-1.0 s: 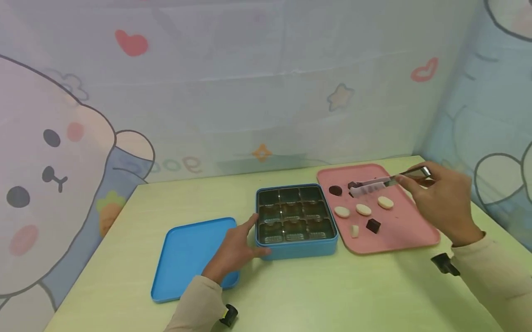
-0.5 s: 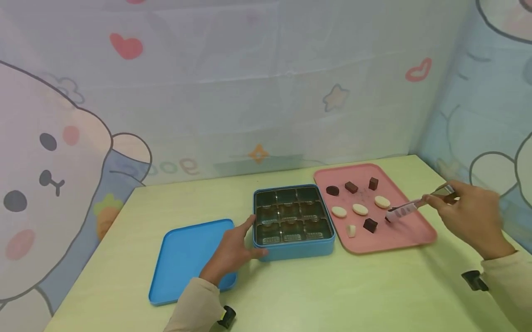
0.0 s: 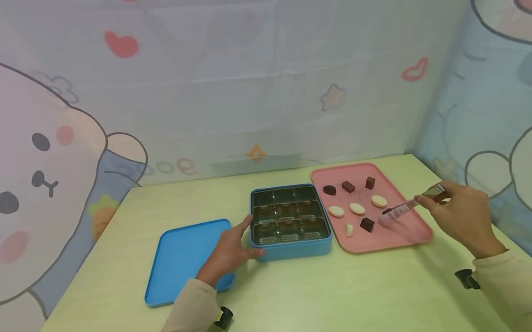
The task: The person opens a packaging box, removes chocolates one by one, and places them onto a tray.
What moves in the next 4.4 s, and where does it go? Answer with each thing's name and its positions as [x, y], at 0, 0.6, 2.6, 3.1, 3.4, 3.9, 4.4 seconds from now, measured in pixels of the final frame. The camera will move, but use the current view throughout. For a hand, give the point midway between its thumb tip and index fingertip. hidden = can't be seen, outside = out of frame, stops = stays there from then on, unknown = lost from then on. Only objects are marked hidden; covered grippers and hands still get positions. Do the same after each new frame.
metal tongs with pink tips: [413, 203] [422, 196] hidden hidden hidden [429, 206] hidden
right hand: [411, 197] [422, 191] unknown

